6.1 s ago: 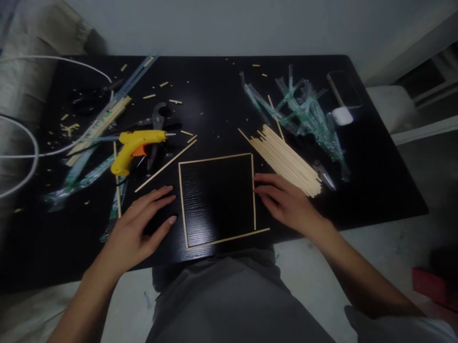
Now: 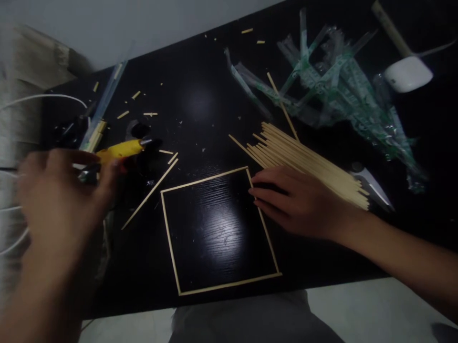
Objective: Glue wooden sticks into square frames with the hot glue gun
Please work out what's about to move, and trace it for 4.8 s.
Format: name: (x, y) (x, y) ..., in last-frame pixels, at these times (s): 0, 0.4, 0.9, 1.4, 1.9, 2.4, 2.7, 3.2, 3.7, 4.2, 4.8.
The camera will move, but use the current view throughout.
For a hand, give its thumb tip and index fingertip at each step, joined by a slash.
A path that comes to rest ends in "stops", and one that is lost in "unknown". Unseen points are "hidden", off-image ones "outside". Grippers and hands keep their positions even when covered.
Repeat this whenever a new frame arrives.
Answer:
wooden stick: (263, 220) (263, 219) (263, 217) (263, 216) (262, 216) (263, 216) (263, 216) (263, 216) (263, 217) (263, 219) (263, 230)
right hand: (259, 199)/(250, 195) (260, 199)/(251, 197) (260, 200)/(251, 197) (260, 198)/(252, 196) (260, 198)/(253, 197) (260, 198)/(251, 196) (259, 198)/(252, 195) (260, 199)/(250, 194) (260, 199)/(251, 194) (263, 199)/(250, 195) (272, 202)/(259, 203)

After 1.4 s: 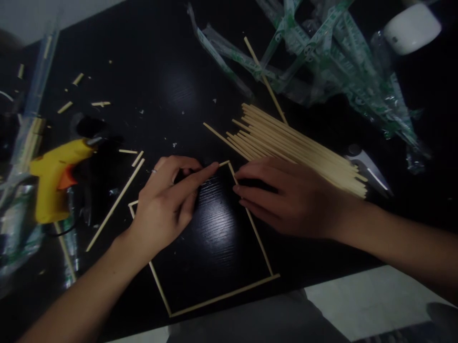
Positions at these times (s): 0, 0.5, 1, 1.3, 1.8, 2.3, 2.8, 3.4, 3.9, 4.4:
yellow hot glue gun: (54, 171) (54, 171) (54, 171) (54, 171) (54, 171) (54, 171) (54, 171) (54, 171) (67, 232) outside
wooden stick: (250, 218) (250, 217) (251, 217) (250, 218) (250, 218) (251, 219) (251, 222) (250, 240) (252, 234) (255, 227)
left hand: (195, 184)/(222, 167) (195, 181)/(219, 166) (195, 181)/(220, 166) (195, 181)/(219, 166) (194, 181)/(219, 166) (194, 182)/(220, 167) (187, 180)/(207, 155) (19, 195)/(9, 207) unknown
right hand: (246, 198)/(236, 196) (245, 197)/(238, 197) (245, 198)/(236, 197) (245, 198)/(236, 195) (246, 199)/(234, 193) (246, 199)/(235, 194) (249, 199)/(233, 196) (259, 205)/(243, 208) (290, 293)/(260, 295) (278, 289)/(264, 283)

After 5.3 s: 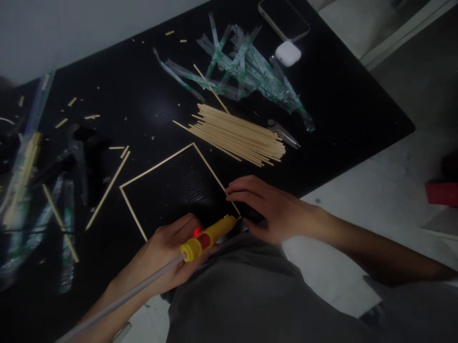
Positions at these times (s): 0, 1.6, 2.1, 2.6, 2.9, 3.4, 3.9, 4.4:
yellow hot glue gun: (206, 240) hidden (23, 165) (45, 164) stops
right hand: (246, 217)/(224, 204) (242, 217)/(224, 210) (241, 217)/(222, 209) (242, 217)/(220, 209) (242, 218)/(222, 211) (241, 217)/(224, 210) (241, 217)/(225, 209) (238, 207)/(222, 197)

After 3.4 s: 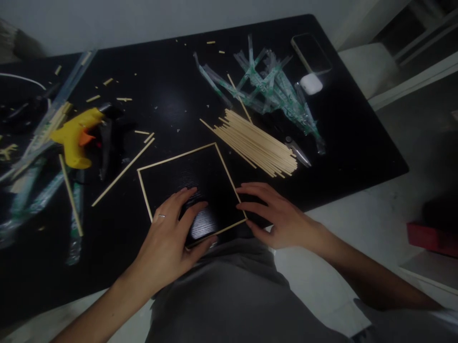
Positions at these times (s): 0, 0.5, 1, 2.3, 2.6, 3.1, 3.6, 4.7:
left hand: (211, 231)/(206, 204) (210, 231)/(206, 204) (169, 226)/(163, 189) (165, 243)/(145, 190) (197, 235)/(199, 211) (232, 226)/(236, 226) stops
right hand: (250, 219)/(236, 209) (249, 219)/(237, 209) (251, 208)/(238, 196) (239, 198)/(223, 180) stops

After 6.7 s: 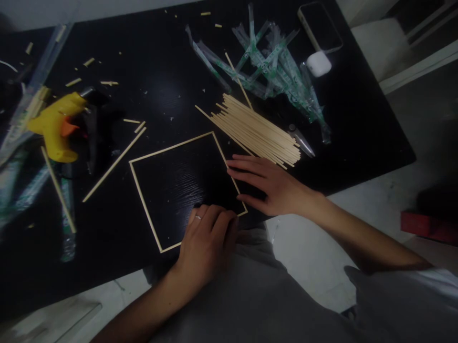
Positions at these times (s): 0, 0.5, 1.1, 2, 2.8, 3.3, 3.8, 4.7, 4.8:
left hand: (232, 219)/(234, 221) (229, 220)/(234, 222) (229, 220)/(233, 223) (230, 220)/(234, 222) (224, 221)/(228, 218) (189, 152)/(198, 141) (200, 142)/(211, 133) stops
right hand: (240, 196)/(223, 173) (239, 196)/(223, 174) (240, 196)/(225, 173) (240, 195)/(225, 174) (240, 195)/(224, 172) (244, 217)/(230, 187) (246, 212)/(231, 189) stops

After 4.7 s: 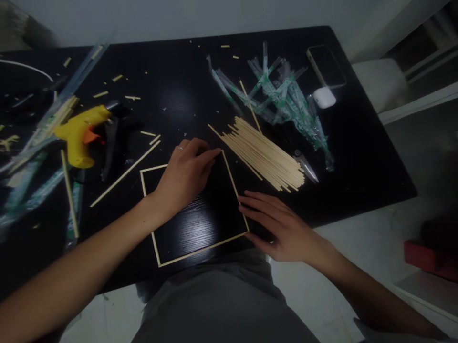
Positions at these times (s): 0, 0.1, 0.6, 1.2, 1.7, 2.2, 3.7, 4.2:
yellow hot glue gun: (77, 131) (77, 131) (77, 131) (77, 131) (77, 131) (77, 131) (78, 132) (1, 111)
wooden stick: hidden hidden hidden hidden hidden hidden (155, 227) (194, 152)
left hand: (211, 159)/(221, 150) (211, 159)/(221, 151) (211, 159)/(222, 151) (137, 194)/(145, 179) (151, 217)/(143, 184) (146, 217)/(139, 183) (83, 153)/(89, 167) (15, 154)/(22, 151)

